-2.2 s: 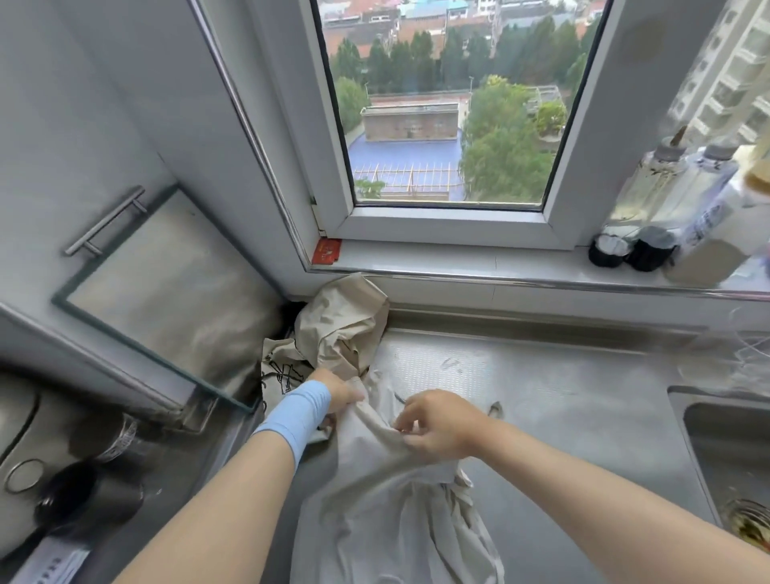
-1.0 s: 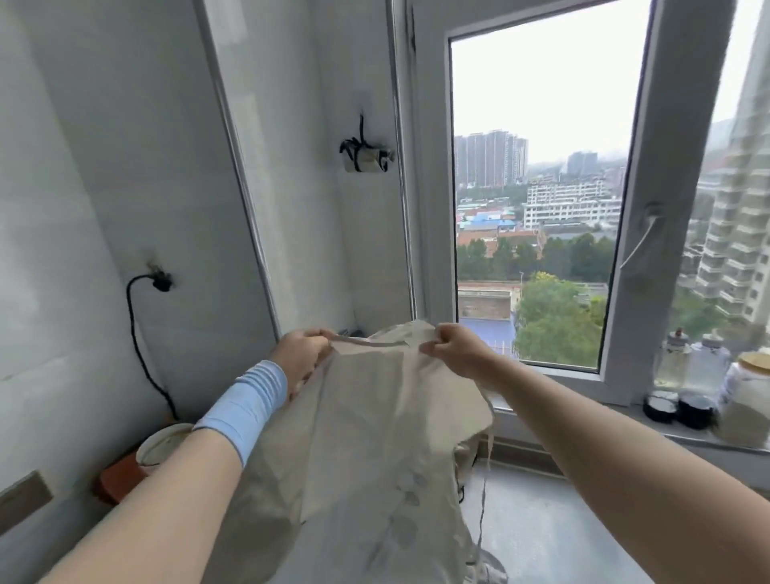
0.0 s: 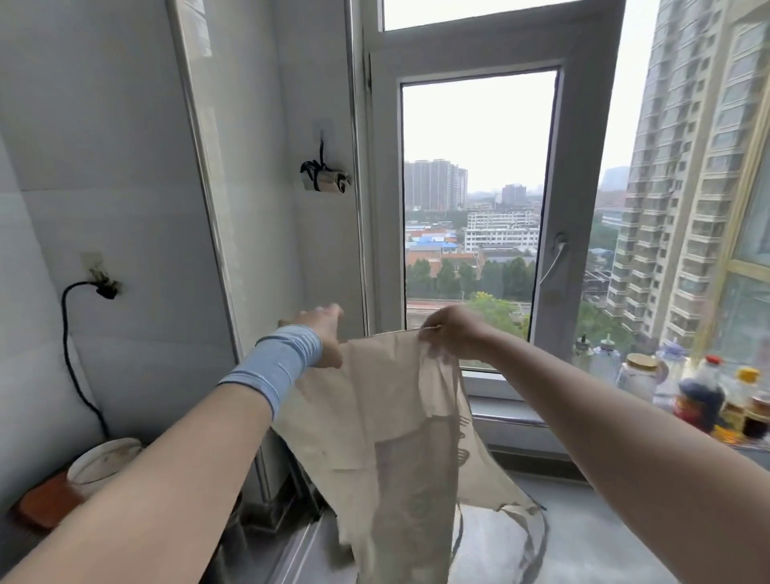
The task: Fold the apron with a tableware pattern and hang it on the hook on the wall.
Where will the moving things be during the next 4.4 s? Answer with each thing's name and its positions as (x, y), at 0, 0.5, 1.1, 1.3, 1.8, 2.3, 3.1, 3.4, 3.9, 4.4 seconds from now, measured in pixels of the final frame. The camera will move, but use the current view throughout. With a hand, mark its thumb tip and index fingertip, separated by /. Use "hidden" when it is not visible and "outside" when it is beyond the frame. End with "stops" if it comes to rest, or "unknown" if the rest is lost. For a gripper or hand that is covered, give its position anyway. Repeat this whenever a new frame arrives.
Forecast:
beige apron with tableware pattern: (397, 446) (397, 457) (397, 471) (425, 469) (395, 457) (365, 440) (378, 441) (367, 441) (378, 435) (421, 460)
left hand: (338, 358)/(340, 320) (367, 332)/(373, 337) (417, 367)/(426, 335) (427, 340)/(428, 335) (362, 321)/(372, 318) (337, 316)/(357, 316) (360, 322)/(392, 333) (362, 323)/(368, 329) (323, 332)/(325, 332) (327, 378)/(335, 369)
right hand: (422, 334)/(426, 344) (440, 413)/(437, 406) (394, 349)/(392, 348) (420, 351)/(402, 342) (428, 391)/(424, 375) (414, 346)/(406, 355) (426, 382)/(415, 364) (410, 389)/(411, 392) (441, 371)/(446, 367) (470, 360)/(470, 352)

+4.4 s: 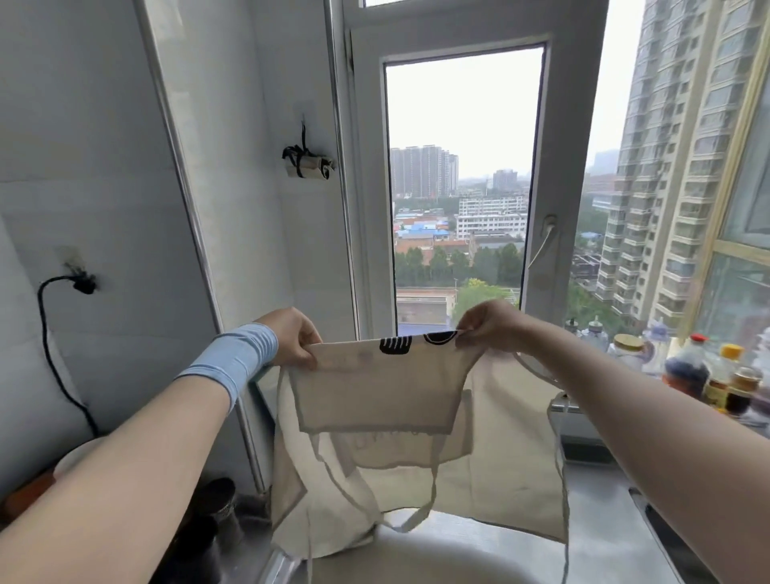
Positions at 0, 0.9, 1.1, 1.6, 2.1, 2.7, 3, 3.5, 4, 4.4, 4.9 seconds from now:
beige apron with tableware pattern: (409, 446) (458, 517) (457, 509) (475, 527) (489, 548) (500, 563) (509, 551) (507, 553) (508, 546) (508, 534) (504, 551)
left hand: (313, 368)/(321, 358) (379, 404)/(381, 410) (387, 404)/(391, 409) (421, 459)/(418, 444) (463, 545)/(461, 522) (441, 541)/(451, 542) (466, 513)/(464, 515) (466, 497)/(472, 500) (457, 500)/(447, 467) (426, 468)/(433, 467) (401, 562)/(367, 545)
right hand: (457, 345)/(457, 337) (514, 408)/(514, 412) (510, 409)/(507, 411) (500, 466)/(488, 445) (522, 541)/(501, 496) (513, 526)/(526, 533) (523, 496)/(518, 490) (542, 495)/(542, 494) (500, 481)/(500, 457) (468, 488)/(462, 463) (428, 546)/(436, 522)

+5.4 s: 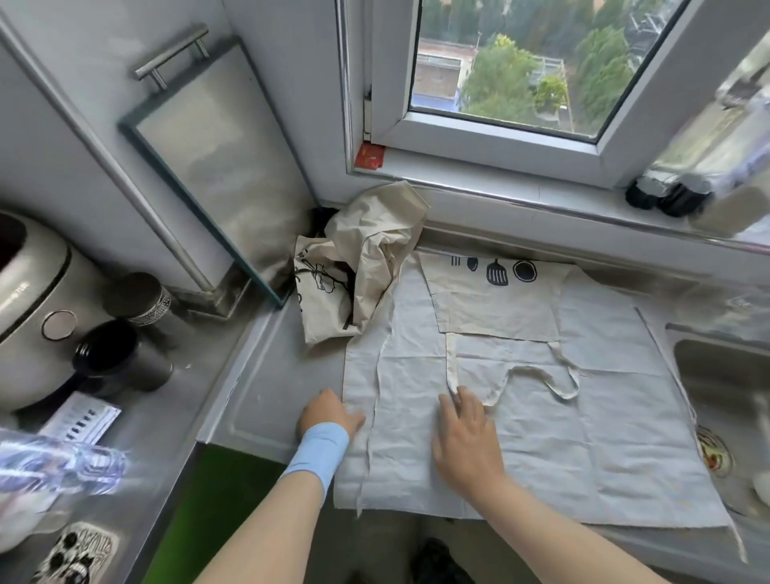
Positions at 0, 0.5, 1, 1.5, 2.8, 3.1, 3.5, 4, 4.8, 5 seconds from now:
beige apron with tableware pattern: (517, 391) (510, 398) (554, 411) (579, 406) (493, 364) (503, 356) (511, 352) (531, 357) (512, 335) (504, 344)
left hand: (358, 416)/(336, 416) (365, 416)/(338, 402) (448, 407)/(448, 363) (554, 394)/(560, 394) (467, 287)/(476, 283) (474, 289)/(488, 277) (476, 275)/(482, 276) (489, 284)/(496, 271) (474, 195)/(476, 184) (447, 216)/(447, 218)
right hand: (443, 451)/(447, 416) (442, 448)/(445, 435) (477, 402)/(466, 401) (590, 402)/(586, 406) (505, 312)/(510, 299) (493, 301)/(494, 304) (492, 281)/(488, 293) (542, 238)/(546, 246) (504, 261)/(501, 277) (513, 262)/(505, 266)

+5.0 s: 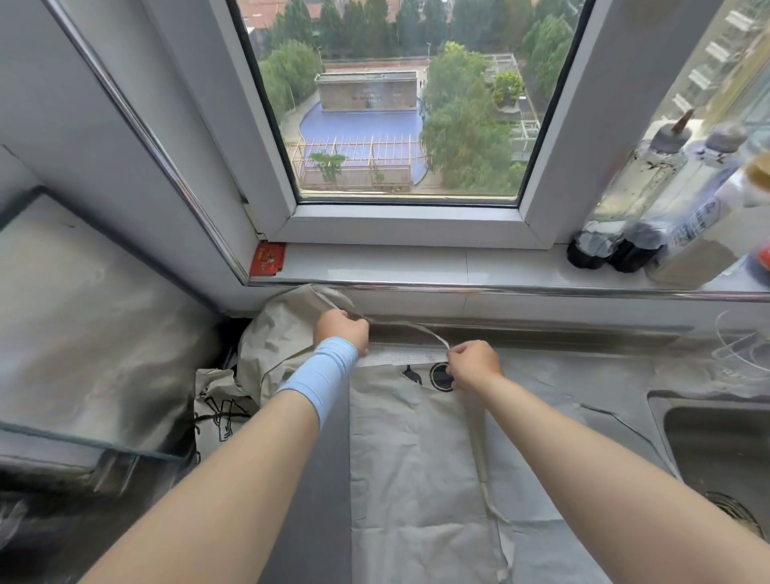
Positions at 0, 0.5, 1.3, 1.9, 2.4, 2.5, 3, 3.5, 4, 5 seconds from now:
beige apron with tableware pattern: (451, 482) (472, 494) (488, 552) (480, 552) outside outside outside (458, 561) (469, 558) (459, 559)
left hand: (359, 327)/(362, 326) (431, 470)/(423, 410) (478, 510)/(474, 479) outside outside outside outside/(368, 556) (429, 560)/(419, 540) (456, 482)/(443, 411) (318, 552)/(312, 531)
right hand: (452, 358)/(444, 366) (460, 434)/(464, 406) (549, 505)/(538, 465) outside/(622, 563) outside outside outside/(434, 554) (497, 482)/(489, 459) (435, 451)/(438, 463) (447, 537)/(424, 472)

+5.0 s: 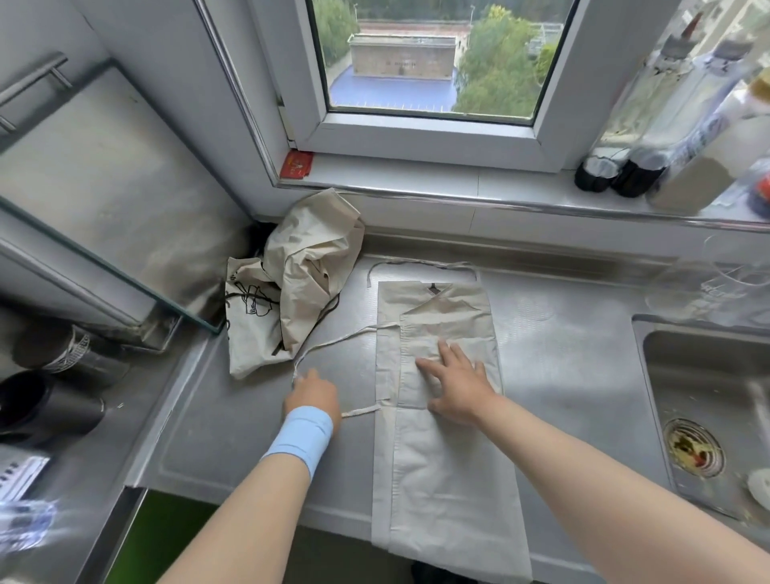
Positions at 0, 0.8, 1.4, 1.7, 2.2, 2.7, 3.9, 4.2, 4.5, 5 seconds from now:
beige apron with tableware pattern: (442, 421) (437, 426) (450, 419) (450, 431) (450, 383) (443, 380) (445, 396) stops
left hand: (324, 402)/(319, 391) (430, 499)/(433, 467) (422, 517)/(435, 480) (420, 446)/(412, 440) (430, 328)/(430, 300) (440, 390)/(434, 349) (409, 414)/(395, 423) (415, 396)/(403, 405) (404, 375)/(393, 363) (435, 409)/(432, 378)
right hand: (433, 405)/(419, 356) outside/(448, 487) (492, 495)/(495, 497) (493, 445)/(496, 439) (492, 332)/(496, 350) (457, 370)/(462, 329) (487, 402)/(484, 406) (483, 396)/(494, 398) (485, 377)/(485, 376) (457, 404)/(455, 366)

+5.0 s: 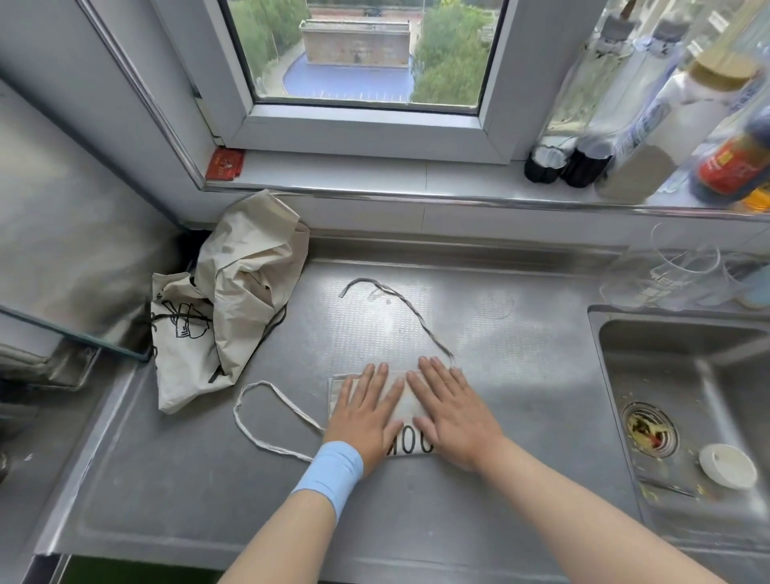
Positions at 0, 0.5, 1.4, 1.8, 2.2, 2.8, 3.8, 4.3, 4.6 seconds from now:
beige apron with tableware pattern: (403, 413) (398, 415) (395, 399) (397, 397) (396, 396) (390, 385) (346, 342) (222, 315) (175, 307)
left hand: (394, 425)/(391, 389) (354, 427)/(376, 413) (365, 402)/(352, 410) (366, 414)/(371, 420) (366, 431)/(365, 406) (356, 374)/(371, 360) (313, 362)/(324, 355) (212, 352)/(238, 316) (163, 318)/(199, 281)
right hand: (417, 417)/(414, 375) (417, 443)/(419, 424) (430, 399)/(435, 387) (437, 413)/(427, 410) (435, 414)/(438, 406) (440, 383)/(419, 365) (382, 336)/(388, 336) (278, 273)/(224, 237) (228, 276)/(208, 228)

